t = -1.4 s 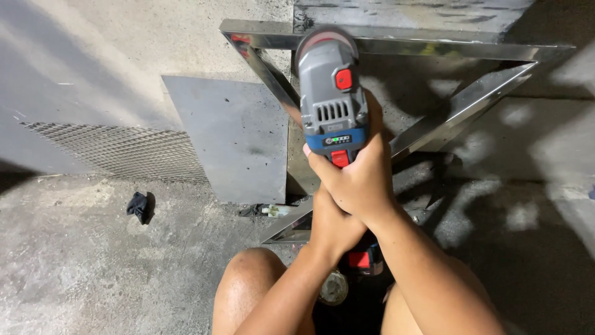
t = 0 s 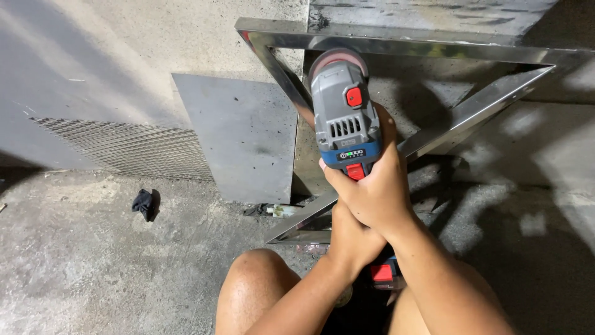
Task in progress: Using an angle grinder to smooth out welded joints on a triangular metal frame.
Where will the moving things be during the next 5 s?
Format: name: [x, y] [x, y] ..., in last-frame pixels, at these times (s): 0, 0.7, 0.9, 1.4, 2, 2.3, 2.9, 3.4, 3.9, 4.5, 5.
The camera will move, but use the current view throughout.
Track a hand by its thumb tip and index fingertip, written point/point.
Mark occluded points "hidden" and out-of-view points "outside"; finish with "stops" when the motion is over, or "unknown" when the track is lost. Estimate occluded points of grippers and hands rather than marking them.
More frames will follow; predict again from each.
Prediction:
grey and blue cordless angle grinder: [353, 165] [349, 159] [360, 160] [371, 159] [356, 161] [369, 157] [366, 160] [378, 151] [380, 148] [421, 145] [388, 148]
left hand: [391, 220]/[378, 195] [390, 214]/[377, 190] [393, 215]/[379, 191] [390, 213]/[377, 192] [388, 213]/[374, 189] [388, 213]/[374, 189] [385, 212]/[369, 186] [387, 210]/[372, 179] [385, 210]/[372, 175] [343, 197]/[349, 183] [337, 217]/[369, 219]
right hand: [329, 164]/[365, 102] [324, 159]/[363, 95] [335, 159]/[372, 100] [345, 155]/[389, 101] [332, 159]/[374, 99] [342, 153]/[392, 98] [339, 156]/[383, 103] [350, 147]/[399, 96] [350, 142]/[400, 96] [388, 133]/[437, 100] [357, 142]/[403, 98]

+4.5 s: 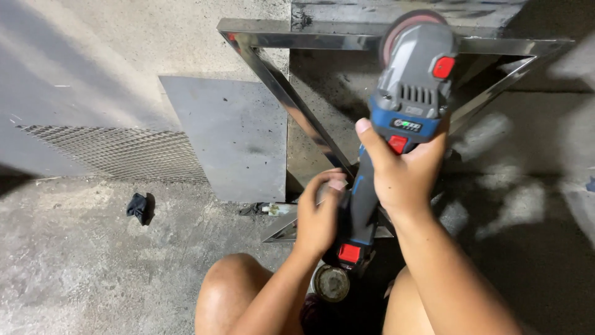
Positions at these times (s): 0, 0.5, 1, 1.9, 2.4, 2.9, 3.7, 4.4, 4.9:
grey and blue cordless angle grinder: [400, 138] [370, 142] [367, 138] [405, 143] [383, 141] [372, 139] [369, 148] [387, 157] [379, 158]
left hand: [330, 193]/[337, 179] [326, 213]/[357, 214] [319, 210]/[349, 214] [357, 212]/[354, 193] [388, 214]/[363, 179] [383, 213]/[353, 179] [380, 213]/[346, 184] [374, 216]/[349, 185] [376, 212]/[351, 186]
right hand: [368, 128]/[412, 93] [338, 137]/[379, 93] [332, 133]/[376, 87] [374, 134]/[423, 101] [352, 136]/[409, 86] [337, 136]/[381, 85] [336, 147]/[371, 100] [347, 151]/[396, 121] [343, 154]/[396, 122]

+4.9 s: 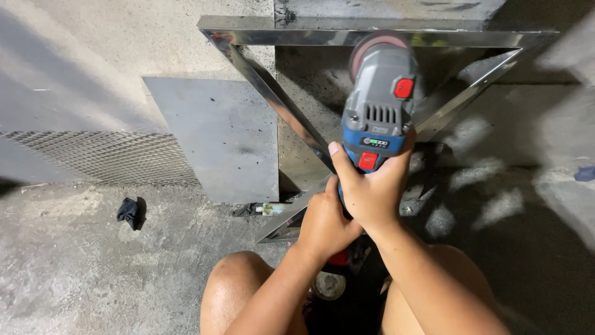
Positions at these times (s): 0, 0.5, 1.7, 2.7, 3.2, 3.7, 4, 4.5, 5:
grey and blue cordless angle grinder: [370, 154] [369, 147] [340, 140] [336, 150] [330, 147] [332, 157] [320, 149] [320, 156] [324, 155]
left hand: [369, 209]/[344, 183] [375, 209]/[345, 175] [363, 204]/[337, 171] [369, 209]/[350, 187] [362, 203]/[343, 180] [369, 207]/[352, 185] [363, 200]/[347, 180] [365, 202]/[351, 188] [366, 202]/[353, 193]
right hand: [333, 150]/[386, 116] [329, 144]/[380, 106] [310, 143]/[348, 87] [308, 154]/[344, 96] [302, 149]/[338, 93] [306, 159]/[340, 101] [294, 153]/[329, 88] [285, 154]/[320, 104] [295, 156]/[332, 100]

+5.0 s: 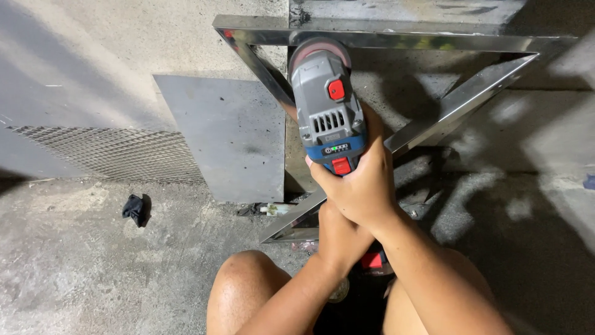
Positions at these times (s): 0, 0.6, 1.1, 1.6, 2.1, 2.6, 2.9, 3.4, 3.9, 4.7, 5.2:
grey and blue cordless angle grinder: [339, 159] [347, 159] [348, 152] [347, 157] [349, 155] [359, 157] [353, 156] [359, 156] [356, 161] [362, 162] [363, 146]
left hand: [379, 207]/[365, 198] [376, 210]/[355, 185] [374, 208]/[351, 183] [374, 207]/[350, 192] [377, 205]/[353, 192] [379, 208]/[356, 196] [378, 202]/[359, 194] [379, 203]/[359, 199] [381, 207]/[360, 203] [389, 210]/[366, 204] [385, 200]/[357, 187]
right hand: [311, 159]/[351, 105] [321, 158]/[357, 106] [318, 149]/[359, 104] [309, 152]/[360, 109] [313, 152]/[367, 106] [323, 151]/[379, 107] [319, 152]/[373, 105] [325, 153]/[378, 105] [323, 158]/[373, 110] [327, 159]/[384, 110] [331, 142]/[387, 97]

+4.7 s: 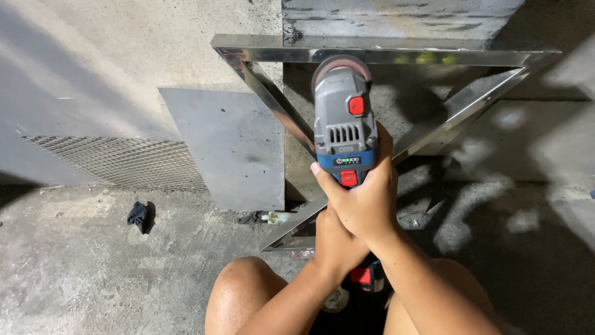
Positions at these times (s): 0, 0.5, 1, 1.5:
grey and blue cordless angle grinder: [348, 171] [348, 156] [334, 161] [355, 165]
left hand: [376, 218]/[354, 212] [371, 209]/[346, 195] [361, 212]/[341, 190] [366, 220]/[348, 191]
right hand: [312, 169]/[366, 122] [316, 152]/[367, 110] [308, 159]/[343, 115] [327, 160]/[362, 123]

